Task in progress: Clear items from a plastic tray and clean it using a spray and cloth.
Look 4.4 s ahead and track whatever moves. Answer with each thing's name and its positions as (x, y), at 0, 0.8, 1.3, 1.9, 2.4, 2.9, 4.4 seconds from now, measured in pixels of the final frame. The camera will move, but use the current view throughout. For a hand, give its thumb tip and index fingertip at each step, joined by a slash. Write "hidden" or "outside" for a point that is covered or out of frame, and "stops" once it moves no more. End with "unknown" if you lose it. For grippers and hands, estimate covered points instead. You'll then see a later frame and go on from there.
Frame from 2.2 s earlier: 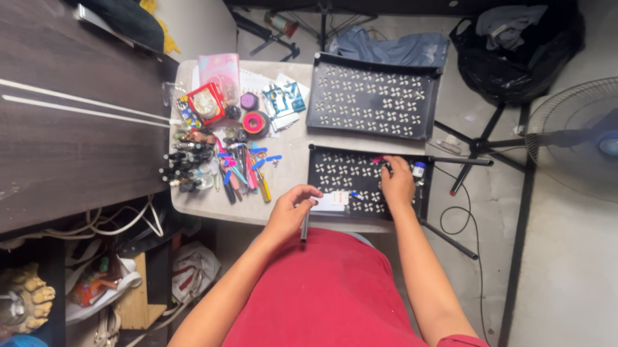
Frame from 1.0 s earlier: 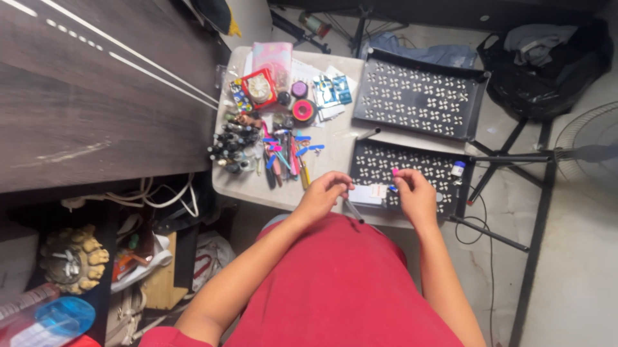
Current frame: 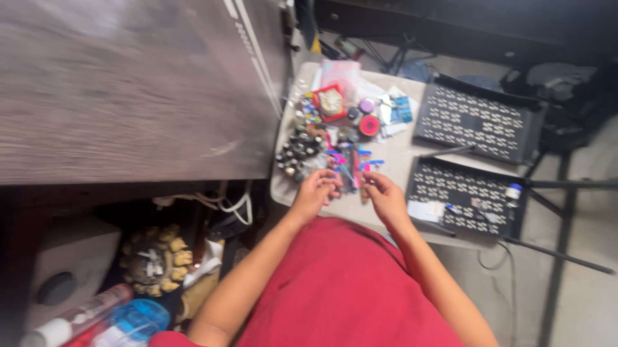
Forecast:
small blue and white tube: (453, 208) (453, 208) (454, 212) (456, 216) (446, 218) (450, 215) (377, 180)
left hand: (332, 184)/(334, 175) (341, 193)/(347, 188) (399, 209)/(406, 201) (439, 217)/(445, 211) (424, 215)/(426, 208) (431, 217)/(436, 210) (365, 210)/(368, 199)
right hand: (367, 186)/(364, 175) (383, 204)/(378, 193) (482, 223)/(479, 209) (464, 220)/(466, 214) (456, 220)/(455, 215) (460, 219)/(464, 217) (383, 199)/(385, 186)

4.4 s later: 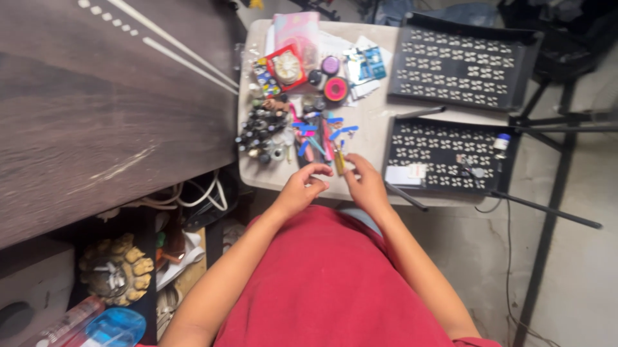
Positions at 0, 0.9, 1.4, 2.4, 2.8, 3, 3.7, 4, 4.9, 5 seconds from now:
small blue and white tube: (342, 147) (356, 149) (356, 149) (356, 149) (356, 149) hidden hidden hidden hidden hidden
white card: (400, 175) (419, 181) (417, 188) (389, 160) (341, 135) (353, 131) stops
small white packet with orange print: (417, 171) (417, 171) (427, 184) (392, 158) (344, 130) (354, 112) stops
small metal nail tool: hidden (478, 168) (478, 168) (469, 169) (461, 173) (459, 175) (417, 162) (373, 167) (332, 119) (331, 115)
left hand: (326, 185)/(330, 172) (419, 184)/(427, 175) (416, 183)/(422, 175) (394, 166)/(393, 159) (348, 142)/(342, 134) (343, 141)/(335, 128) (412, 170)/(416, 159) (372, 170)/(372, 164) (307, 145)/(307, 134) (309, 145)/(309, 132)
right hand: (346, 170)/(347, 156) (489, 185)/(493, 174) (483, 186)/(494, 170) (466, 171)/(470, 168) (458, 175)/(462, 171) (458, 177)/(461, 172) (422, 170)/(418, 160) (381, 171)/(377, 163) (333, 127)/(329, 132) (332, 121)/(330, 118)

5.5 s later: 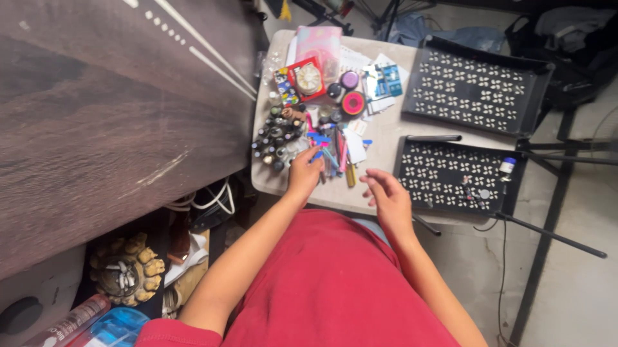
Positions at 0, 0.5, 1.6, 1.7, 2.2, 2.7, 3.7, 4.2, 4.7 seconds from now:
silver nail clipper: (470, 197) hidden (475, 187) (471, 186) (473, 191) (448, 187) (356, 147) hidden hidden
left hand: (320, 161)/(322, 147) (344, 170)/(343, 157) (428, 195)/(431, 186) (423, 194)/(426, 185) (421, 194)/(423, 186) (425, 194)/(429, 189) (352, 156)/(357, 152) (359, 174)/(362, 167) (403, 183)/(406, 177)
right hand: (370, 181)/(368, 173) (477, 200)/(475, 190) (470, 193)/(476, 184) (470, 191)/(473, 185) (468, 194)/(471, 185) (442, 193)/(447, 177) (355, 189)/(358, 168) (428, 211)/(430, 195) (507, 205)/(511, 197)

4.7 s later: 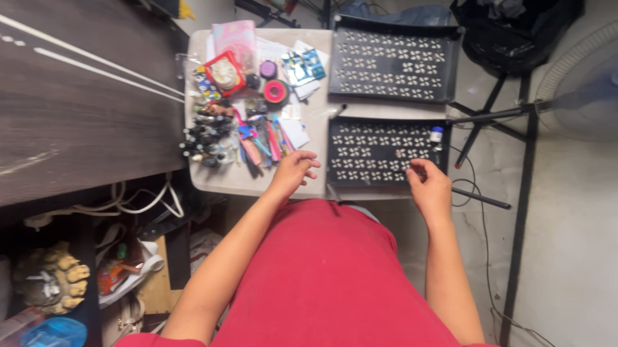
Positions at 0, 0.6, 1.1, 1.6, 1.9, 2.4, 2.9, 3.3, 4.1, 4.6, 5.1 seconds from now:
small dark metal clipper: (393, 168) (405, 169) (401, 167) (379, 168) (337, 162) (271, 147) (252, 137) hidden hidden hidden hidden
left hand: (309, 163)/(315, 157) (344, 161)/(349, 155) (348, 165)/(353, 159) (357, 169)/(357, 158) (334, 169)/(336, 155) (264, 151)/(267, 148) (249, 134)/(248, 132) (251, 146)/(253, 140) (343, 154)/(347, 146) (351, 153)/(355, 147) (350, 155)/(353, 149)
right hand: (409, 170)/(414, 162) (403, 175)/(407, 168) (400, 174)/(402, 168) (378, 171)/(378, 161) (343, 169)/(341, 161) (295, 167)/(294, 153) (286, 172)/(287, 158) (317, 167)/(315, 158) (445, 161)/(446, 159) (423, 170)/(427, 165) (417, 165)/(420, 161)

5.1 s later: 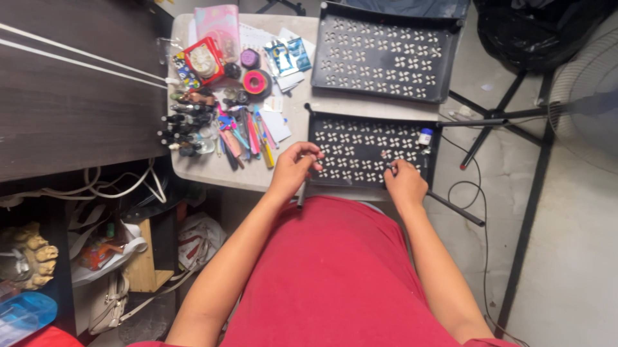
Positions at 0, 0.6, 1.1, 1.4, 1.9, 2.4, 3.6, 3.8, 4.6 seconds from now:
small metal clip: (390, 168) (312, 162) (273, 154) (256, 149) (235, 127) hidden hidden hidden hidden
small round gray disc: (401, 168) (401, 168) (401, 168) (401, 168) (401, 168) (401, 168) (407, 163) (408, 164) (349, 167)
left hand: (313, 156)/(317, 150) (304, 182)/(309, 168) (267, 169)/(269, 156) (245, 160)/(247, 150) (229, 133)/(228, 123) (243, 154)/(247, 148) (326, 157)/(331, 152) (325, 158)/(330, 153) (322, 167)/(324, 154)
right hand: (388, 171)/(393, 166) (306, 167)/(312, 161) (251, 162)/(261, 153) (227, 159)/(237, 149) (225, 167)/(231, 159) (257, 168)/(257, 159) (406, 169)/(413, 156) (408, 167)/(414, 158) (347, 168)/(356, 166)

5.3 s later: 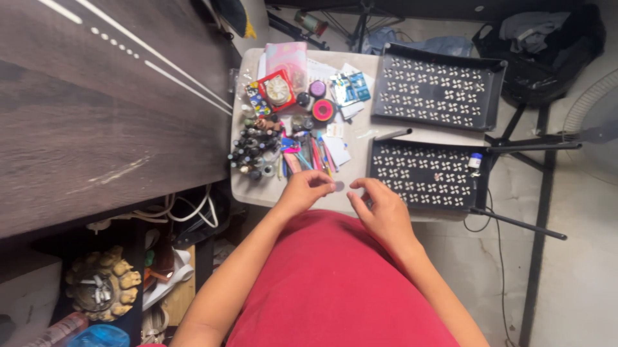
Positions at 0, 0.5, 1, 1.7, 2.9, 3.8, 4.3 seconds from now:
small round gray disc: (339, 186) (294, 162) hidden hidden hidden hidden hidden
left hand: (333, 187)/(333, 184) (297, 167)/(297, 163) (304, 172)/(305, 166) (398, 181)/(400, 175) (405, 181)/(407, 178) (392, 189)/(393, 185) (392, 189)/(394, 184)
right hand: (351, 195)/(355, 187) (328, 200)/(330, 193) (362, 190)/(365, 181) (453, 186)/(480, 178) (446, 186)/(470, 174) (467, 178)/(470, 170) (462, 181)/(469, 170)

